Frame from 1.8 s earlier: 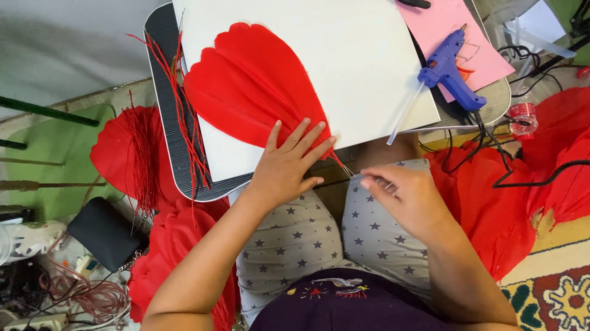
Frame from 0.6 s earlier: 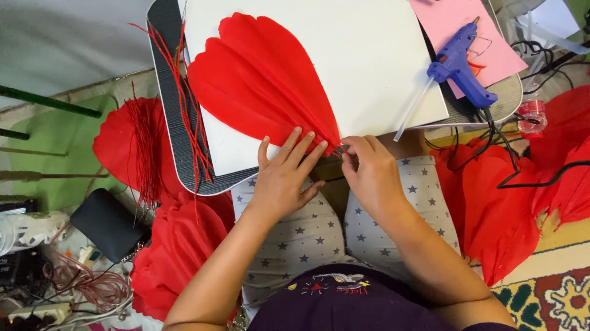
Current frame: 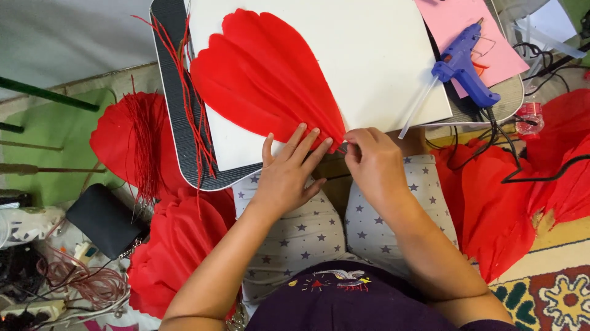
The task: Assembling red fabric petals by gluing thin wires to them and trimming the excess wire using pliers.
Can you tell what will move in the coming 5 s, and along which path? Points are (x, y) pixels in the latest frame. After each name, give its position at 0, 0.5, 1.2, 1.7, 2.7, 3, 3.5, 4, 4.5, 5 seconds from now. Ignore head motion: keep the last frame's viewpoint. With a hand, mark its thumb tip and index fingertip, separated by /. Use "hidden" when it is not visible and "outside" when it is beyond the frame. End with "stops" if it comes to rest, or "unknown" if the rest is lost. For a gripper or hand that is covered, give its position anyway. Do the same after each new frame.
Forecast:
left hand: (322, 180)/(330, 140) (320, 182)/(330, 140) (322, 182)/(324, 136) (321, 182)/(326, 137) (317, 183)/(329, 137) (319, 184)/(327, 137) (286, 106)/(274, 54) (329, 140)/(336, 99) (341, 152)/(339, 111) (322, 161)/(338, 109)
right hand: (352, 147)/(347, 139) (348, 149)/(343, 135) (353, 142)/(348, 135) (344, 145)/(341, 147) (339, 152)/(336, 146) (338, 152)/(333, 143) (337, 156)/(331, 143) (332, 154)/(326, 140) (463, 120)/(463, 119) (441, 3)/outside

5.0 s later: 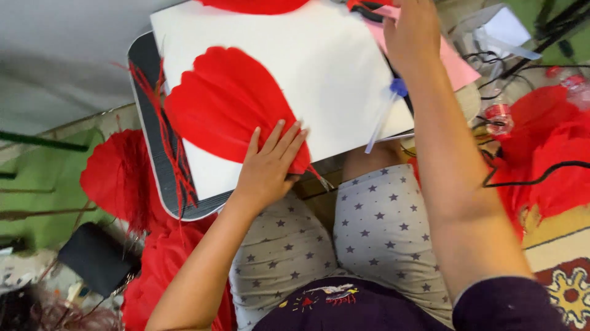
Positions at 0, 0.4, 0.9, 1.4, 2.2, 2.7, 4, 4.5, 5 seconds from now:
red and black pliers: (366, 8) (369, 103) (372, 193) (353, 191) stops
left hand: (297, 178)/(303, 128) (296, 180)/(301, 129) (294, 194)/(313, 144) (294, 193)/(315, 144) stops
right hand: (388, 21)/(383, 11) (367, 9)/outside (394, 199)/(374, 196) (373, 189)/(361, 193) (371, 194)/(379, 211) (374, 192)/(363, 193) (371, 193)/(363, 198) (375, 192)/(365, 194) (369, 193)/(352, 202)

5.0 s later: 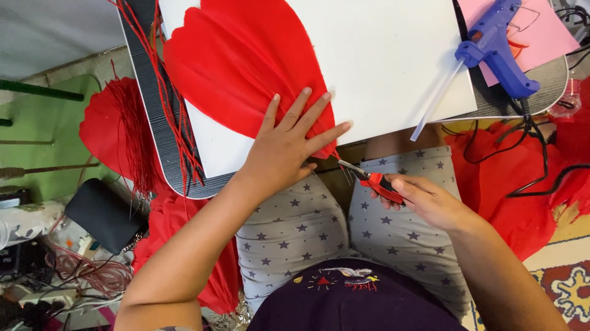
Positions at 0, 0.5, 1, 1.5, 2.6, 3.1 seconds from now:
red fabric petal with wires: (249, 69) (249, 69) (250, 80) (254, 80) (247, 76) (302, 81)
red and black pliers: (376, 181) (376, 182) (375, 188) (374, 195) (398, 209) (381, 207)
left hand: (312, 171)/(348, 121) (329, 177)/(335, 117) (331, 155)/(325, 156) (331, 158)/(323, 149) (315, 156)/(315, 156) (335, 190)/(336, 173)
right hand: (397, 183)/(374, 189) (391, 182)/(376, 196) (393, 188)/(377, 197) (386, 206)/(371, 193) (408, 225)/(399, 230) (391, 219)/(411, 223)

